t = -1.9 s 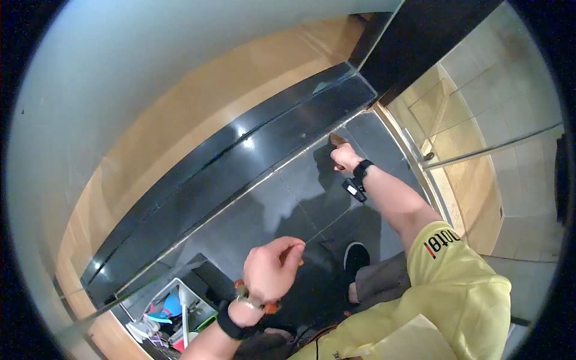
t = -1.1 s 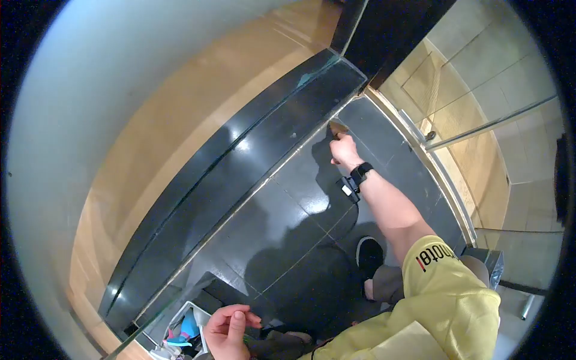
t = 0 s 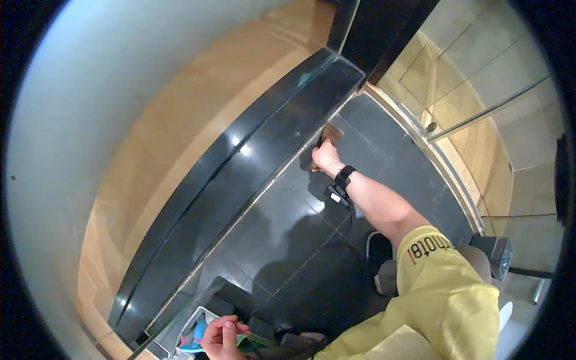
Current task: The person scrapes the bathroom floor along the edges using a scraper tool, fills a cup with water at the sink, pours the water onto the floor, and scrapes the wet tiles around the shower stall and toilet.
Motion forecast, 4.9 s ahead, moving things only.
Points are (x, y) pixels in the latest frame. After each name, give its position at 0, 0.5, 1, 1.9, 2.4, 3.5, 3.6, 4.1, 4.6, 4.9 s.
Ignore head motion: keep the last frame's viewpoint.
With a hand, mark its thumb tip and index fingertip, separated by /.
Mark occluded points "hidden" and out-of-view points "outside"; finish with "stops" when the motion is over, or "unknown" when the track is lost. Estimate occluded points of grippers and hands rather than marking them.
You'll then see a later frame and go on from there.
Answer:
metal scraper with wooden handle: (330, 135) (332, 136) (333, 132) (332, 136) (333, 135) (329, 140) (336, 130) (333, 136) (318, 154) (341, 130)
left hand: (229, 322)/(234, 317) (228, 323)/(232, 318) (230, 331)/(234, 324) (230, 327)/(232, 321) (230, 328)/(233, 321) (229, 328)/(230, 322) (231, 329)/(232, 323) (231, 330)/(230, 322) (230, 338)/(230, 331) (232, 342)/(232, 336)
right hand: (312, 154)/(328, 143) (317, 162)/(324, 152) (319, 155)/(329, 144) (319, 151)/(326, 147) (320, 153)/(329, 145) (313, 156)/(330, 146) (315, 147)/(329, 138) (315, 155)/(328, 147) (304, 173)/(319, 158) (325, 150)/(329, 154)

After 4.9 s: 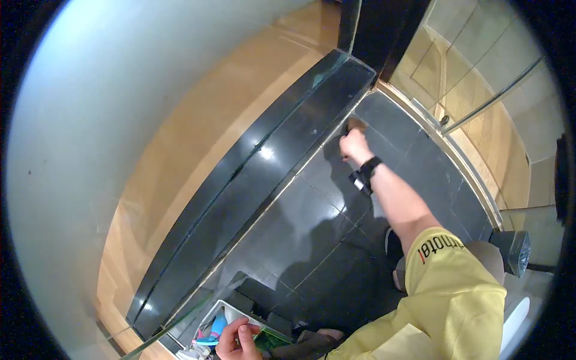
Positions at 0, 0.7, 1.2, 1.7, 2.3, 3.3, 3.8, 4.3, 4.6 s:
metal scraper with wooden handle: (356, 126) (348, 131) (362, 113) (350, 130) (350, 126) (352, 124) (352, 125) (340, 141) (341, 138)
left hand: (246, 324)/(247, 319) (248, 321)/(248, 314) (254, 314)/(252, 306) (251, 311)/(248, 304) (253, 314)/(251, 306) (255, 317)/(253, 309) (252, 319)/(251, 311) stops
right hand: (341, 146)/(345, 150) (356, 150)/(355, 148) (360, 139)/(363, 137) (355, 145)/(359, 143) (355, 151)/(356, 148) (356, 145)/(357, 142) (354, 144)/(356, 143) (343, 159)/(344, 157) (346, 161)/(347, 157)

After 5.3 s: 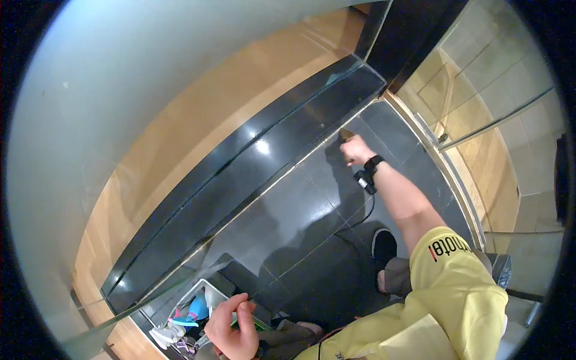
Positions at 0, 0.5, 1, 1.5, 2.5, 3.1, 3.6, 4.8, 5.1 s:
metal scraper with wooden handle: (347, 136) (334, 148) (352, 130) (362, 125) (339, 143) (332, 150) (350, 133) (355, 130) (319, 159)
right hand: (343, 157)/(343, 157) (339, 164)/(339, 160) (359, 153)/(357, 146) (356, 140)/(359, 139) (337, 165)/(338, 164) (339, 165)/(341, 164) (348, 156)/(349, 152) (347, 143)/(347, 145) (328, 170)/(329, 168)

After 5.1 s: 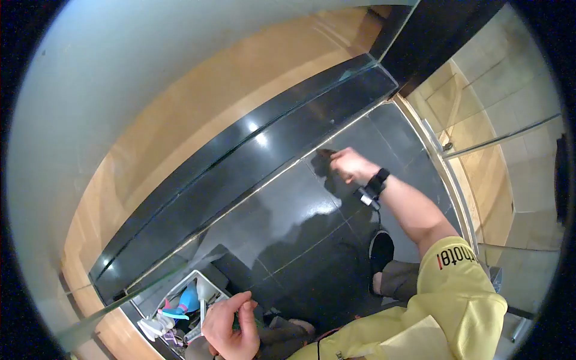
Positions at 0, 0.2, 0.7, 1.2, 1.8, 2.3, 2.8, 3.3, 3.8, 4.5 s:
metal scraper with wooden handle: (327, 155) (352, 135) (354, 132) (346, 139) (310, 169) (330, 154) (337, 146) (363, 129) (356, 132) (311, 169)
left hand: (244, 302)/(245, 297) (248, 305)/(247, 298) (244, 308)/(244, 302) (242, 310)/(242, 305) (247, 313)/(248, 308) (242, 319)/(242, 313) (244, 323)/(246, 318) (239, 319)/(240, 313) (245, 311)/(245, 307) (238, 315)/(239, 308)
right hand: (335, 167)/(336, 165) (347, 162)/(349, 160) (349, 149)/(351, 150) (342, 160)/(344, 159) (314, 187)/(315, 185) (325, 177)/(322, 171) (330, 167)/(327, 162) (357, 142)/(357, 143) (355, 151)/(357, 152) (321, 186)/(319, 184)

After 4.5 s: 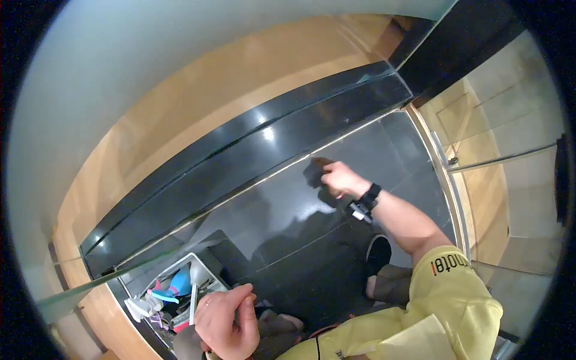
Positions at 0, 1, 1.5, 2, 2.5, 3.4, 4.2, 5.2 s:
metal scraper with wooden handle: (322, 164) (336, 153) (377, 129) (371, 131) (352, 143) (320, 164) (284, 183) (246, 261)
gray cleaning caddy with colored bins: (182, 298) (182, 298) (182, 298) (182, 298) (182, 298) (182, 298) (182, 298) (191, 314)
left hand: (243, 297)/(244, 290) (247, 305)/(249, 298) (242, 294)/(243, 285) (240, 299)/(241, 292) (230, 303)/(231, 297) (190, 321)/(191, 313) unknown
right hand: (330, 182)/(328, 179) (332, 172)/(330, 172) (372, 148)/(373, 147) (365, 150)/(366, 147) (342, 164)/(341, 163) (309, 181)/(309, 181) (273, 198)/(275, 199) (247, 269)/(249, 252)

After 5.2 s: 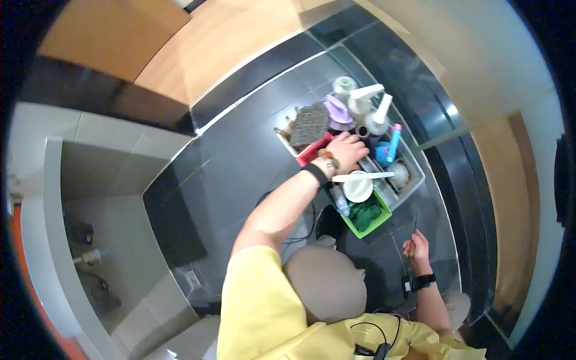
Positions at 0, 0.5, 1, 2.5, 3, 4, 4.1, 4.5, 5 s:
metal scraper with wooden handle: (415, 229) (415, 237) (397, 229) (306, 172) stops
gray cleaning caddy with colored bins: (353, 162) (307, 167) (220, 218) (217, 230) stops
white plastic cup: (358, 187) (358, 187) (358, 187) (358, 187) (210, 234) hidden hidden hidden hidden
left hand: (357, 165)/(364, 153) (310, 169)/(304, 162) (212, 226)/(208, 216) (210, 246)/(196, 240) (207, 250)/(205, 250) unknown
right hand: (414, 234)/(415, 228) (415, 239)/(417, 231) (398, 237)/(400, 225) (317, 185)/(318, 173) (324, 183)/(322, 176) (169, 273)/(167, 269) (126, 277)/(126, 274) unknown

